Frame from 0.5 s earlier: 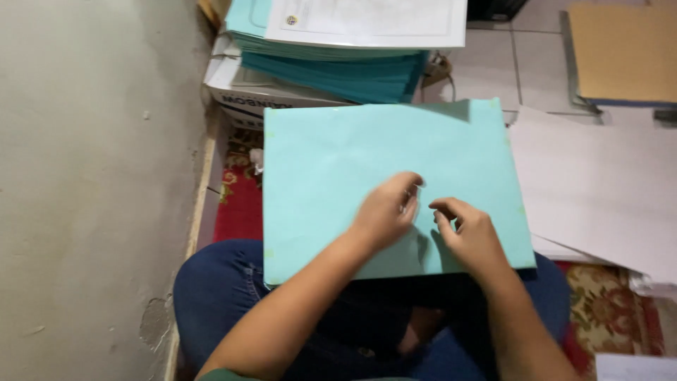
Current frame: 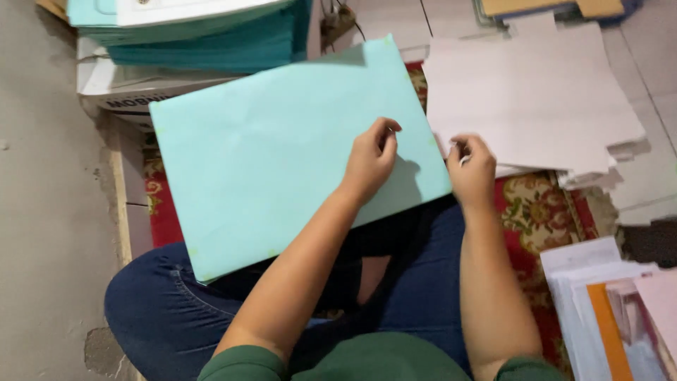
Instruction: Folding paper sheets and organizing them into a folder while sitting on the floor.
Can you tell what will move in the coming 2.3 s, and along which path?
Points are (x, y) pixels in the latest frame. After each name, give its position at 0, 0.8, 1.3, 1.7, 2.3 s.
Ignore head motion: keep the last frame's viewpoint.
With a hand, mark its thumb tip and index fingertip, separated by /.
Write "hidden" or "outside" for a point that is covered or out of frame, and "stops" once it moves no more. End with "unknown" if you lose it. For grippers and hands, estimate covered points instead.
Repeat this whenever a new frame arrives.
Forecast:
pale pinkish-white paper sheet: (529, 101) (529, 101) (525, 106) (530, 103) (546, 98)
left hand: (389, 137)/(398, 132) (388, 141)/(398, 138) (388, 143)/(399, 140) (388, 141)/(399, 137) (465, 111)/(455, 123)
right hand: (453, 150)/(449, 144) (444, 140)/(442, 138) (447, 143)/(446, 135) (475, 129)/(473, 129) (488, 107)/(487, 111)

